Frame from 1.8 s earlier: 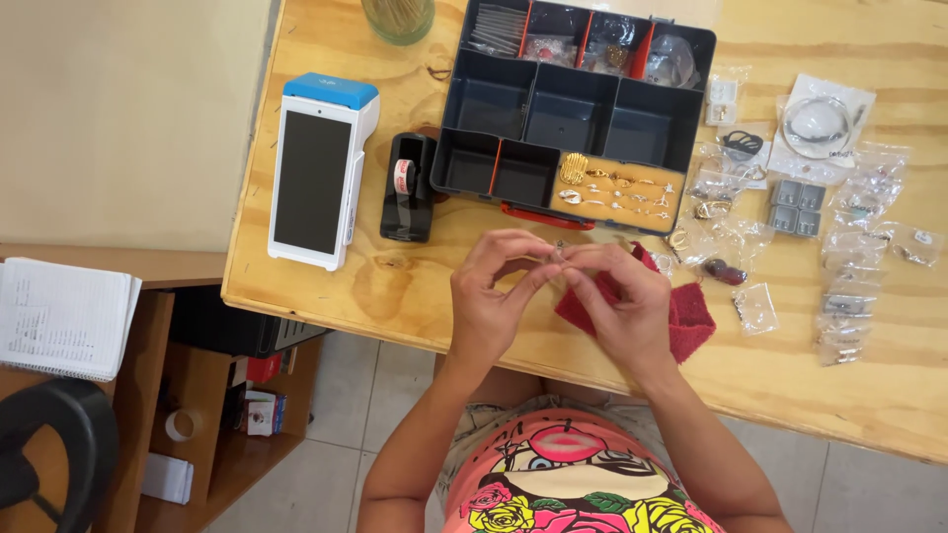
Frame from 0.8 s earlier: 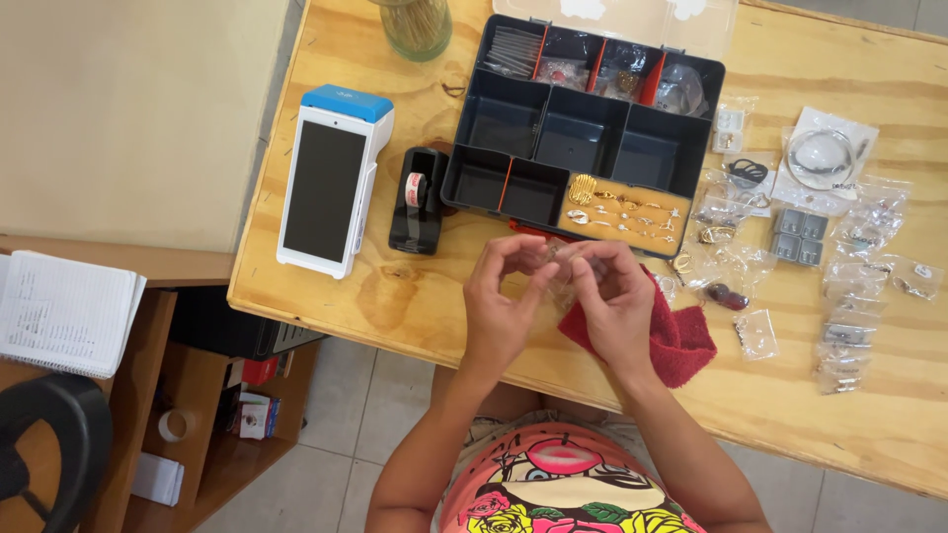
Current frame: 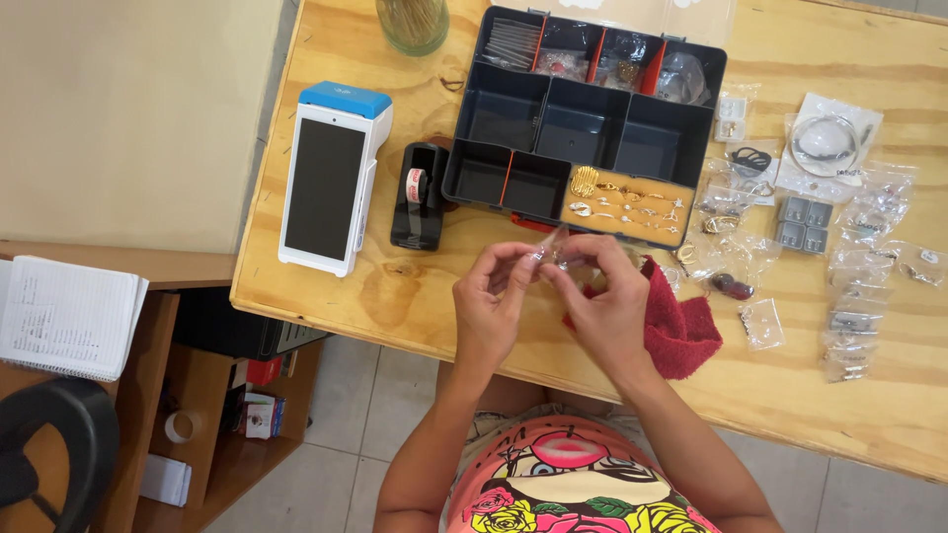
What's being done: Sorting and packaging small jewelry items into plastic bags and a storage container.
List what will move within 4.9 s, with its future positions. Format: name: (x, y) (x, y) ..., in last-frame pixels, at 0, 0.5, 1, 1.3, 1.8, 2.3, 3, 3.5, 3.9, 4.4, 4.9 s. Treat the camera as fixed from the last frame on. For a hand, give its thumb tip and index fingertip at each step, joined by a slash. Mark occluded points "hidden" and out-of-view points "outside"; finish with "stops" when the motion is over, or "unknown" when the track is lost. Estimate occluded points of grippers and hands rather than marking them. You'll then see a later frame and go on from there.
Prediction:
red polishing cloth: (670, 326) (670, 326) (670, 326) (670, 326) (670, 326) (635, 311) (916, 480) (755, 456) (604, 385) (619, 363) (659, 340)
small clear plastic bag: (550, 250) (558, 262) (536, 242) (539, 218) (576, 139) stops
small metal hoop earring: hidden hidden hidden hidden hidden hidden hidden hidden (507, 325) (644, 342) hidden
left hand: (528, 258)/(532, 249) (523, 249)/(521, 246) (520, 243)/(517, 239) (528, 238)/(514, 228) (528, 272)/(538, 259) (536, 278)/(533, 275) (659, 323)/(645, 346) (525, 316)/(533, 299) (499, 320)/(484, 320) (591, 383)/(568, 349) (596, 362)/(551, 359)
right hand: (540, 265)/(561, 256) (564, 256)/(561, 252) (555, 233)/(548, 229) (562, 214)/(559, 205) (587, 133)/(591, 110) (625, 336)/(624, 304) (718, 389)/(686, 326) (630, 383)/(604, 346) (594, 403)/(571, 370) (608, 409)/(585, 394) (646, 362)/(627, 349)

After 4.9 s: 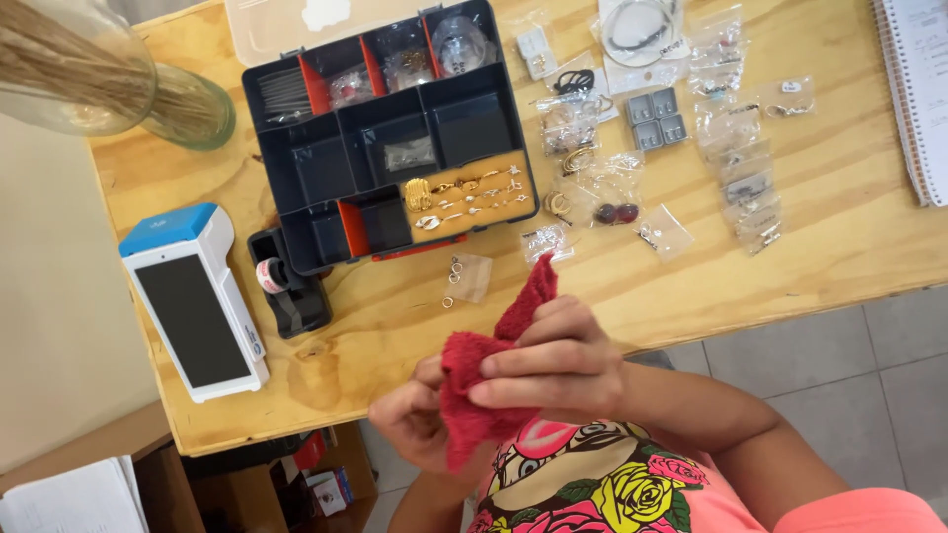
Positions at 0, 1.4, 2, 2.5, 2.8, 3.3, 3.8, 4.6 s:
red polishing cloth: (489, 373) (576, 275) (543, 288) (592, 230) (525, 242) (559, 259) (531, 337) (551, 306)
clear plastic bag with small hoops: (468, 275) (468, 275) (468, 275) (443, 278) (451, 271) (463, 261) stops
small metal hoop earring: (447, 302) hidden (453, 298) (445, 299) (477, 274) (459, 316) hidden hidden
left hand: (480, 392)/(436, 412) (416, 303)/(415, 293) (455, 305)/(446, 294) (451, 307)/(434, 302) (476, 287)/(468, 282) (460, 323)/(458, 321) (493, 372)/(499, 361) (481, 320)/(490, 319)
right hand: (501, 389)/(476, 388) (451, 305)/(447, 298) (551, 303)/(523, 268) (576, 230)/(581, 212) (499, 257)/(511, 259) (550, 276)/(561, 251) (516, 363)/(507, 313) (499, 337)/(488, 325)

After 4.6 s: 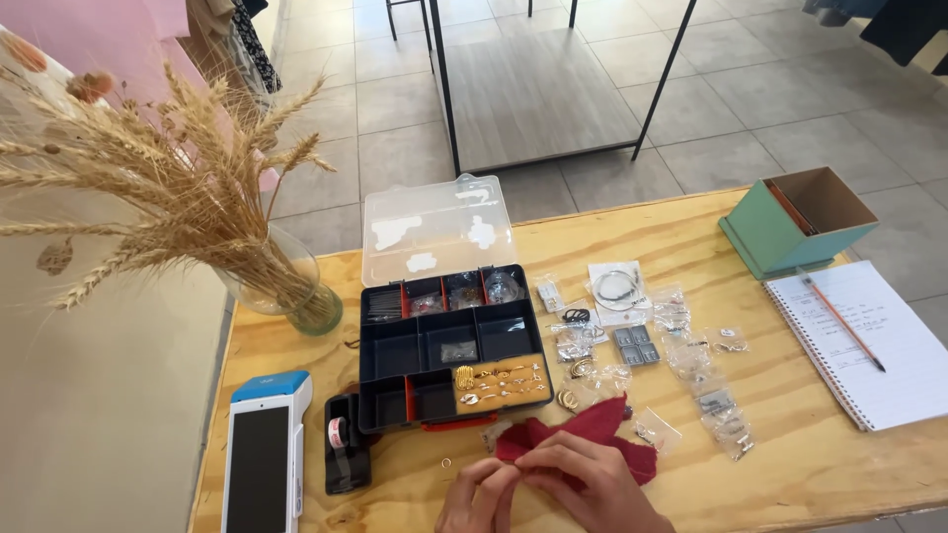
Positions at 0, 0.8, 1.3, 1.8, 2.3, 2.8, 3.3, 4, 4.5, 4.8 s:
small metal hoop earring: (446, 463) (446, 463) (446, 463) (446, 463) (443, 462) (441, 462) (469, 467) (509, 471) (519, 468) (525, 470)
small metal hoop earring: hidden (523, 477) (565, 424) (572, 432) hidden hidden hidden hidden hidden hidden
left hand: (512, 469)/(519, 466) (518, 470)/(516, 471) (557, 426)/(556, 422) (560, 437)/(559, 433) (479, 438)/(476, 427) (444, 465)/(441, 457) (466, 461)/(460, 449) (505, 470)/(502, 466) (506, 470)/(521, 468) (513, 463)/(524, 463)
right hand: (527, 476)/(519, 464) (528, 474)/(531, 476) (570, 432)/(571, 428) (568, 444)/(553, 431) (556, 429)/(546, 423) (488, 475)/(488, 475) (474, 486)/(473, 470) (510, 473)/(520, 464) (536, 471)/(536, 467) (547, 492)/(518, 454)

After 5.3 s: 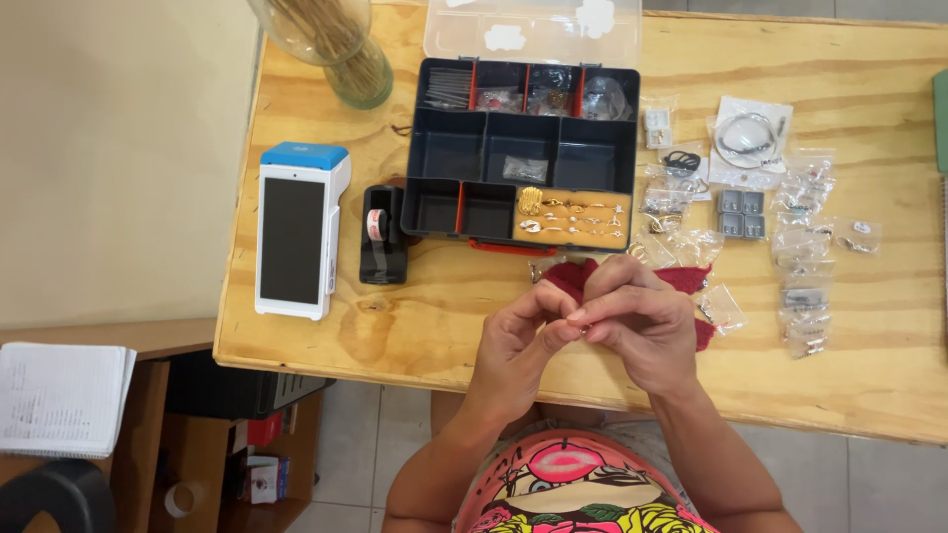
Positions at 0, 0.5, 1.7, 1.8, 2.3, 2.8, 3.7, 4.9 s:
small clear plastic bag: (526, 167) (524, 168) (576, 255) (570, 259) (597, 281) (588, 286) (589, 302) (530, 264)
small metal hoop earring: (575, 324) hidden hidden (496, 269) (496, 269) (496, 269) (496, 269) hidden
left hand: (578, 320)/(576, 321) (502, 282)/(497, 282) (554, 282)/(547, 272) (555, 282)/(550, 273) (586, 317)/(577, 310) (550, 297)/(560, 279) (541, 287)/(548, 291) (531, 277)/(527, 280)
right hand: (586, 335)/(577, 317) (520, 156)/(514, 140) (562, 272)/(601, 216) (566, 272)/(588, 252) (582, 288)/(587, 274) (607, 284)/(605, 278) (575, 297)/(576, 285) (549, 290)/(562, 277)

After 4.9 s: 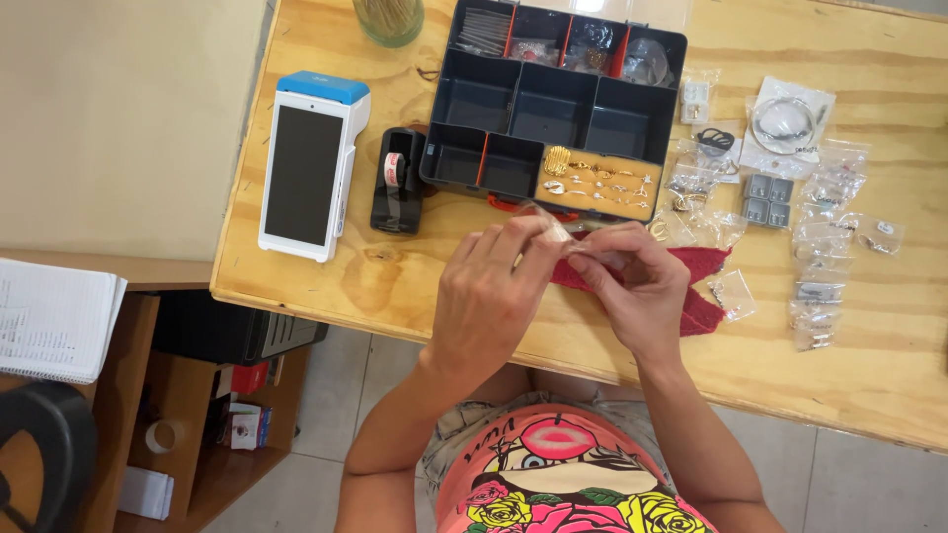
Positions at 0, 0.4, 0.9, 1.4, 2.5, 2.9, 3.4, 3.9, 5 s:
small clear plastic bag: (551, 231) (507, 208) (493, 213) (494, 216) (485, 217) (486, 213) (509, 219) (544, 247) (574, 241)
small metal hoop earring: hidden (540, 272) (543, 280) (508, 220) hidden hidden hidden hidden hidden
left hand: (560, 239)/(556, 241) (541, 251)/(520, 233) (504, 230)/(510, 227) (508, 236)/(509, 238) (485, 243)/(490, 233) (494, 241)/(494, 231) (517, 243)/(513, 237) (513, 269)/(530, 261) (562, 246)/(557, 220)
right hand: (570, 259)/(585, 246) (547, 282)/(551, 260) (541, 274)/(546, 262) (532, 209)/(523, 200) (534, 245)/(535, 228) (537, 228)/(533, 220) (534, 220)/(526, 200) (573, 209)/(520, 224) (604, 246)/(581, 226)

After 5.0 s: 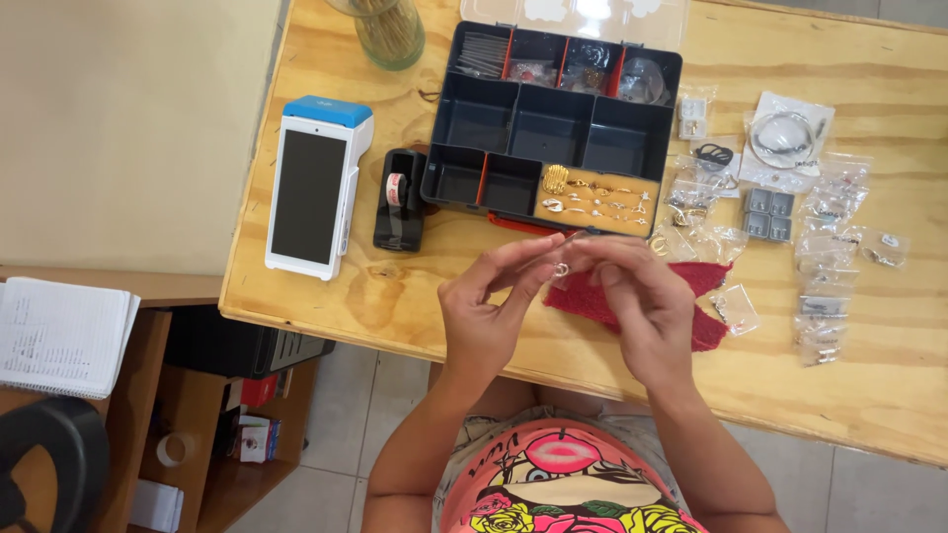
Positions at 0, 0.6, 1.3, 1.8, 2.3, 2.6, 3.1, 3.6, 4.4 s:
small clear plastic bag: (570, 261) (558, 253) (565, 289) (585, 305) (858, 302) (915, 269) (893, 278) stops
left hand: (560, 264)/(554, 239) (541, 244)/(537, 222) (580, 305)/(579, 267) (573, 296)/(575, 290) (548, 303)/(561, 290) (568, 334)/(577, 319) (539, 262)/(536, 248) (548, 260)/(544, 257) (563, 281)/(547, 264)
right hand: (602, 264)/(579, 244) (571, 264)/(575, 255) (567, 286)/(572, 279) (594, 314)/(601, 304) (876, 292)/(889, 288) outside/(942, 286) (885, 305)/(855, 300) (629, 305)/(616, 297) (618, 318)/(623, 300)

